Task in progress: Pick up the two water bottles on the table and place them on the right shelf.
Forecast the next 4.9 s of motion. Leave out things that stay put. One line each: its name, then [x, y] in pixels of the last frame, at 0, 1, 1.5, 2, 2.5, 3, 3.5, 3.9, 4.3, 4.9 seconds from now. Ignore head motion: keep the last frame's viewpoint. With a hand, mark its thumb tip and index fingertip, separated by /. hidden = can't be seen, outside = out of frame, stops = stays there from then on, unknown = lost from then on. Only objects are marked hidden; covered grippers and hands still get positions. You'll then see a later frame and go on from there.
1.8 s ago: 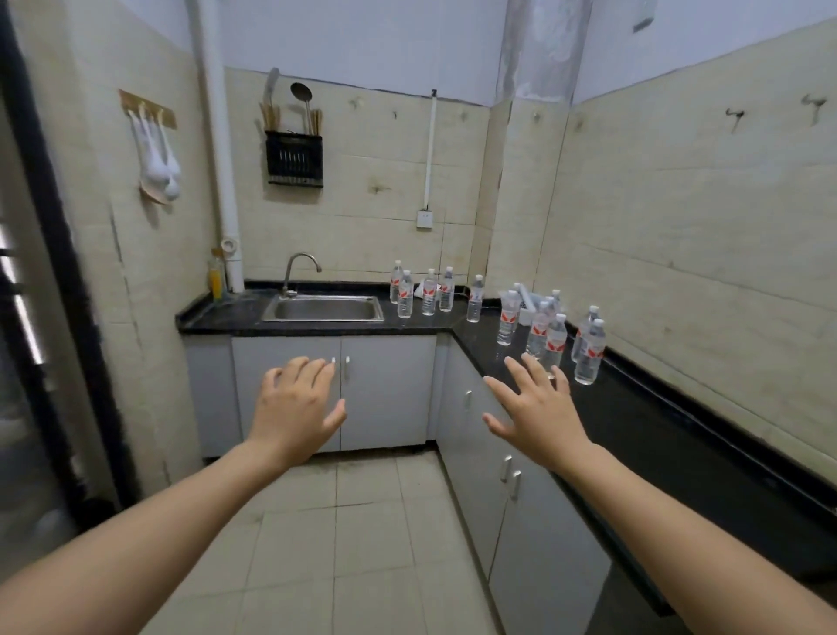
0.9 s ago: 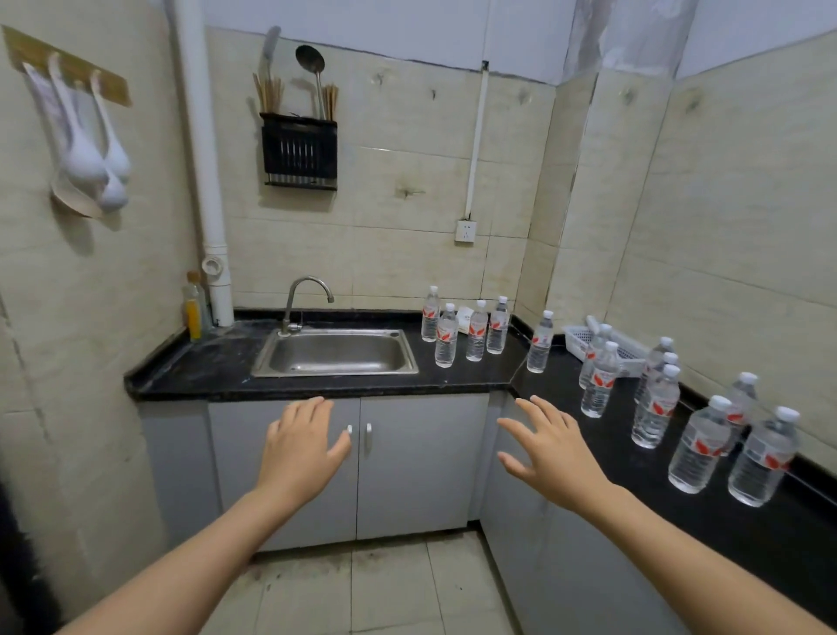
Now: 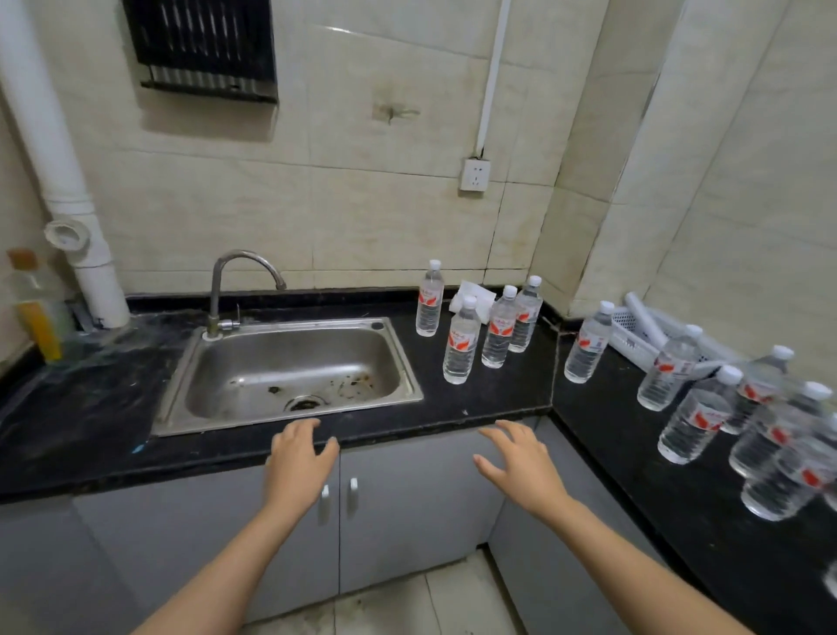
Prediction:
clear water bottle with red label: [462, 343] [462, 343] [460, 340] [463, 335] [469, 346] [589, 401] outside hidden hidden hidden
clear water bottle with red label: [500, 329] [500, 329] [501, 326] [501, 333] [524, 373] [688, 499] hidden hidden hidden hidden
left hand: [329, 437]/[314, 419] [456, 366]/[434, 348] [473, 362]/[440, 331] [474, 350]/[463, 330] [483, 352]/[467, 344] [597, 422]/[595, 395] outside unknown
right hand: [474, 451]/[479, 423] [499, 367]/[510, 358] [487, 339]/[514, 319] [485, 341]/[502, 327] [504, 379]/[525, 374] [642, 488]/[694, 493] outside unknown

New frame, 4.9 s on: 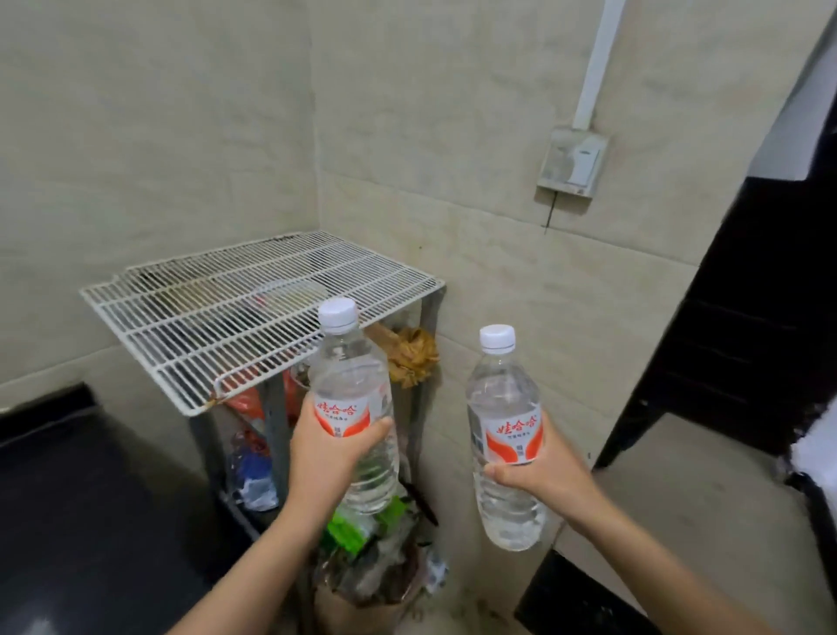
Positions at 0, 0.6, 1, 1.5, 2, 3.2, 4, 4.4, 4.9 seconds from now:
clear water bottle with red label: [353, 406] [265, 245] [250, 204] [189, 207] [215, 192] [286, 190] stops
clear water bottle with red label: [506, 439] [425, 256] [372, 212] [314, 190] stops
left hand: [389, 421]/[350, 378] [311, 253]/[272, 228] [284, 213]/[251, 195] [225, 213]/[188, 193] [245, 195]/[209, 182] [294, 224]/[260, 208] [166, 239]/[137, 228] [143, 284]/[99, 274] [167, 520]/[92, 538]
right hand: [478, 473]/[497, 414] [407, 279]/[410, 249] [354, 227]/[368, 205] [301, 201]/[312, 183] [303, 208]/[308, 178] [322, 234]/[323, 223] [257, 242]/[245, 231] [250, 257]/[230, 243] [265, 384]/[224, 373]

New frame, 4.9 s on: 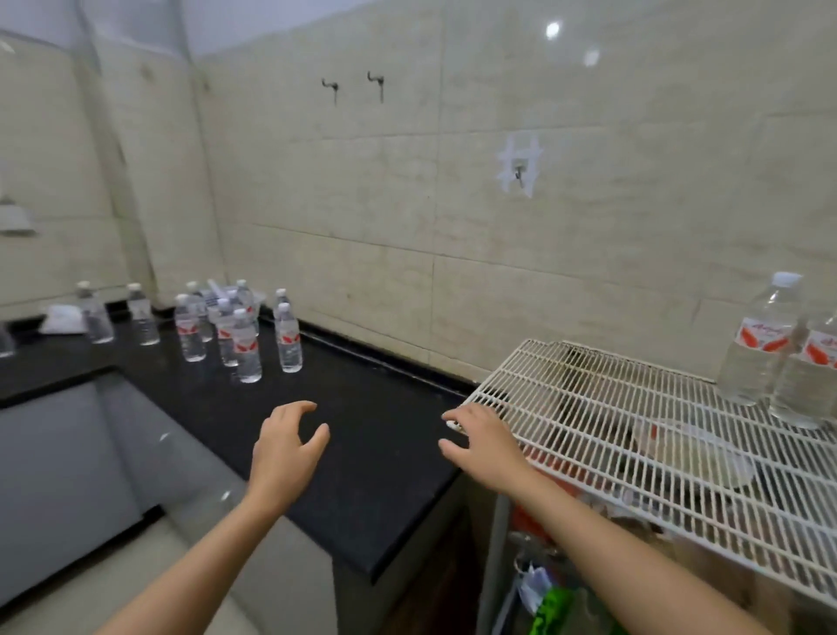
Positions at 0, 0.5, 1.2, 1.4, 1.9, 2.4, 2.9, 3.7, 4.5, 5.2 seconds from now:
clear water bottle with red label: [4, 338] [4, 338] [4, 338] [4, 338] [4, 338] [4, 338] [4, 338] [4, 338] outside outside
left hand: [321, 423]/[312, 403] outside outside outside outside outside outside outside outside [8, 333]/outside
right hand: [437, 435]/[438, 411] [118, 489]/[126, 454] [5, 480]/[16, 459] outside outside outside [19, 344]/[26, 339] [50, 333]/[63, 329] [76, 316]/[103, 306] [73, 326]/[95, 315]

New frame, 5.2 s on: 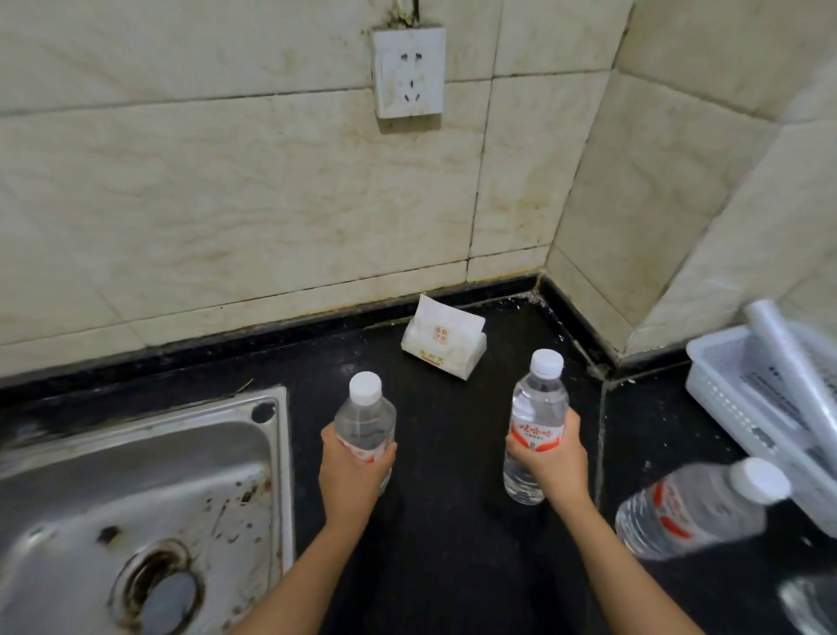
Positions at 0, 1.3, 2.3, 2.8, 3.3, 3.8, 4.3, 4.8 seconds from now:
clear water bottle with red label: [365, 432] outside hidden hidden hidden hidden hidden hidden
left hand: [393, 446]/[348, 421] outside unknown

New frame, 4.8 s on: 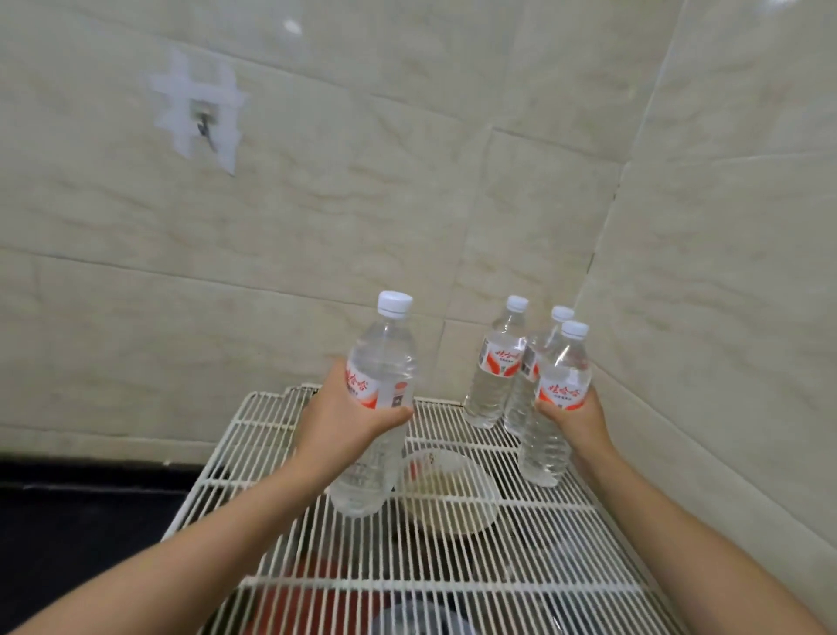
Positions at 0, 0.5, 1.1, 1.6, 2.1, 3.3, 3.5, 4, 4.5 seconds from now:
clear water bottle with red label: [375, 403] [439, 407] [517, 382] [512, 391] [516, 393] hidden hidden hidden hidden
left hand: [418, 411]/[379, 375] [478, 412]/[434, 380] [554, 378]/[507, 374] [530, 441]/[506, 392] [536, 443]/[491, 395] unknown
right hand: [527, 406]/[557, 374] [516, 432]/[562, 407] [524, 435]/[553, 414] [523, 439]/[551, 412] [526, 441]/[573, 413] unknown

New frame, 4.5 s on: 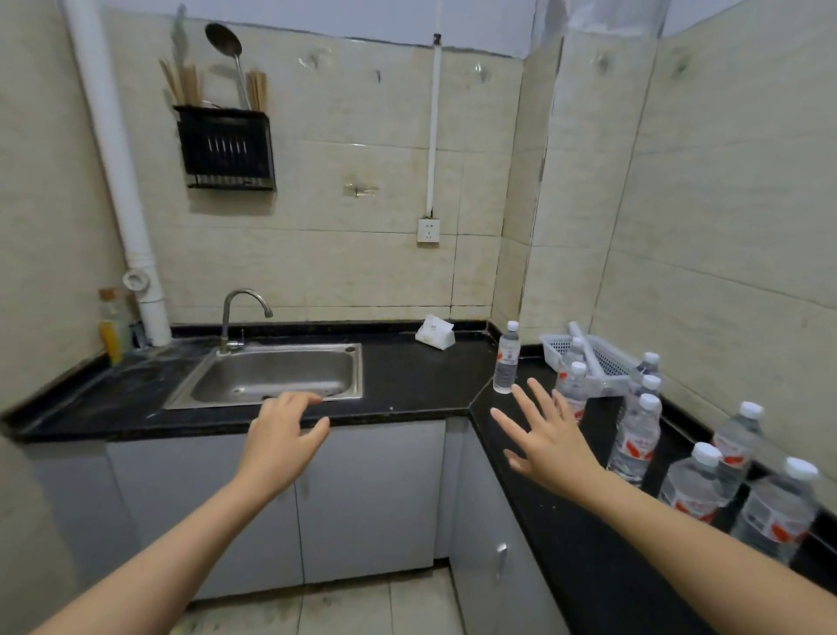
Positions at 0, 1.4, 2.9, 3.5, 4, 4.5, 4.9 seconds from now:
clear water bottle with red label: [506, 359] [506, 359] [514, 364] [511, 366] [504, 371] [481, 413] [509, 487]
clear water bottle with red label: [570, 367] [570, 367] [572, 379] [547, 380] [521, 380] [503, 438] [517, 555]
left hand: [323, 416]/[320, 398] [458, 358]/[460, 354] [512, 377]/[508, 357] [508, 378]/[510, 365] [500, 383]/[505, 371] [478, 430]/[481, 417] [488, 513]/[511, 493]
right hand: [521, 478]/[508, 426] [509, 412]/[520, 396] [556, 371]/[592, 381] [534, 380]/[559, 380] [507, 376]/[533, 384] [488, 432]/[523, 437] [497, 530]/[539, 565]

